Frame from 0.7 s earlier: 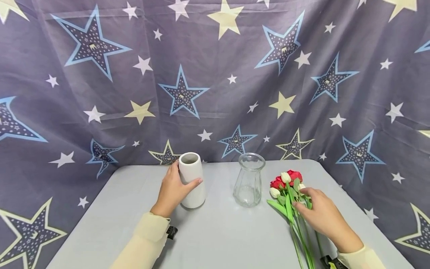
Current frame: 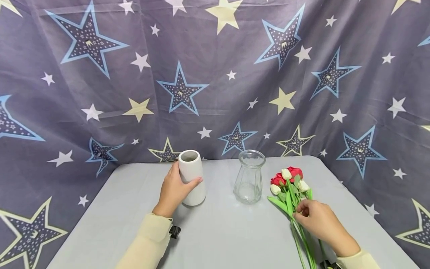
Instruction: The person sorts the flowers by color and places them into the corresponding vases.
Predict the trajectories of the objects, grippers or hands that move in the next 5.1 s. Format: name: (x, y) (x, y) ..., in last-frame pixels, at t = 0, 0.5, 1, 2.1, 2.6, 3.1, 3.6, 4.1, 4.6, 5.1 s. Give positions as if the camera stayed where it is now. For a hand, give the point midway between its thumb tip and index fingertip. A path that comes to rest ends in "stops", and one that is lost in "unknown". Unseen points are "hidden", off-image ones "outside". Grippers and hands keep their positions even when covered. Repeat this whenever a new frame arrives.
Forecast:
white tulip with green leaves: (288, 211) (288, 211) (288, 211) (288, 211) (289, 206) (292, 197) (293, 184) (293, 173) (289, 163) (284, 155)
right hand: (288, 213) (287, 219) (288, 223) (289, 222) (287, 217) (288, 209) (289, 197) (289, 187) (282, 179) (277, 172)

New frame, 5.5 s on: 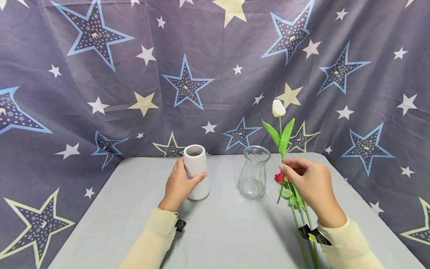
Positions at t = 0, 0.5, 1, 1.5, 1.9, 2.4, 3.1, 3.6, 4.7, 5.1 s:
white tulip with green leaves: (283, 146) (277, 141) (271, 137) (261, 132) (254, 129) (252, 129) (243, 127) (245, 125) (244, 123) (237, 127)
right hand: (275, 164) (269, 158) (262, 155) (253, 150) (245, 147) (243, 146) (232, 144) (231, 141) (225, 137) (218, 140)

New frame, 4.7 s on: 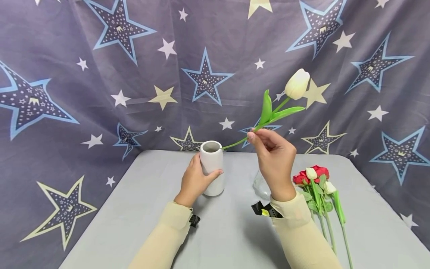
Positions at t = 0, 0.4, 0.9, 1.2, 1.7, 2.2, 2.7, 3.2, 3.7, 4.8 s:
white tulip with green leaves: (265, 120) (257, 125) (248, 130) (244, 132) (240, 136) (238, 135) (229, 126) (223, 131) (217, 138) (211, 150)
right hand: (244, 134) (237, 138) (230, 141) (226, 142) (222, 145) (220, 143) (217, 136) (213, 141) (209, 147) (208, 150)

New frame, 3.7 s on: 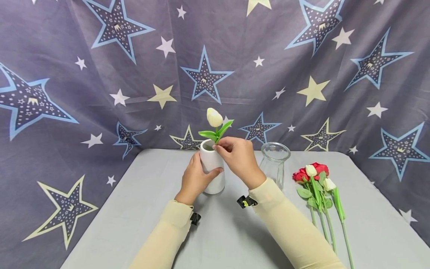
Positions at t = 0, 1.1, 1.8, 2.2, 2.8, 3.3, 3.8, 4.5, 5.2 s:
white tulip with green leaves: (217, 136) (211, 148) stops
right hand: (209, 145) (208, 148) (210, 150) (213, 151) (221, 158) (227, 163) (243, 171) (259, 172) (280, 185)

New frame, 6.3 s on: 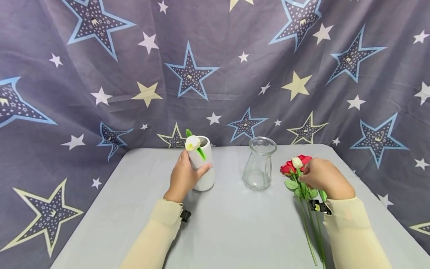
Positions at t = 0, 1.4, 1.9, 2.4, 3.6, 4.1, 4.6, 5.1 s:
white tulip with green leaves: (303, 185) (303, 185) (303, 185) (305, 188) (312, 170) (311, 151) (305, 139) (296, 125)
right hand: (302, 180) (303, 205) (302, 204) (305, 208) (313, 191) (305, 173) (296, 162) (288, 148)

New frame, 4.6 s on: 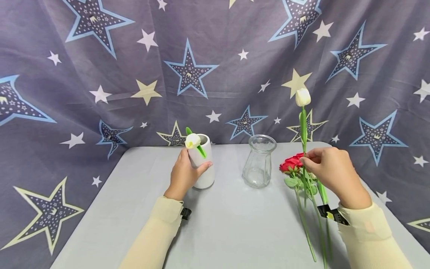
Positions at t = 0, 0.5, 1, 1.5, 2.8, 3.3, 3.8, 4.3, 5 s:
white tulip with green leaves: (304, 137) (296, 123) (292, 116) (282, 115) (243, 104) (245, 109) (240, 108) (236, 109) (239, 111)
right hand: (296, 159) (288, 146) (279, 139) (264, 137) (221, 126) (218, 125) (213, 124) stops

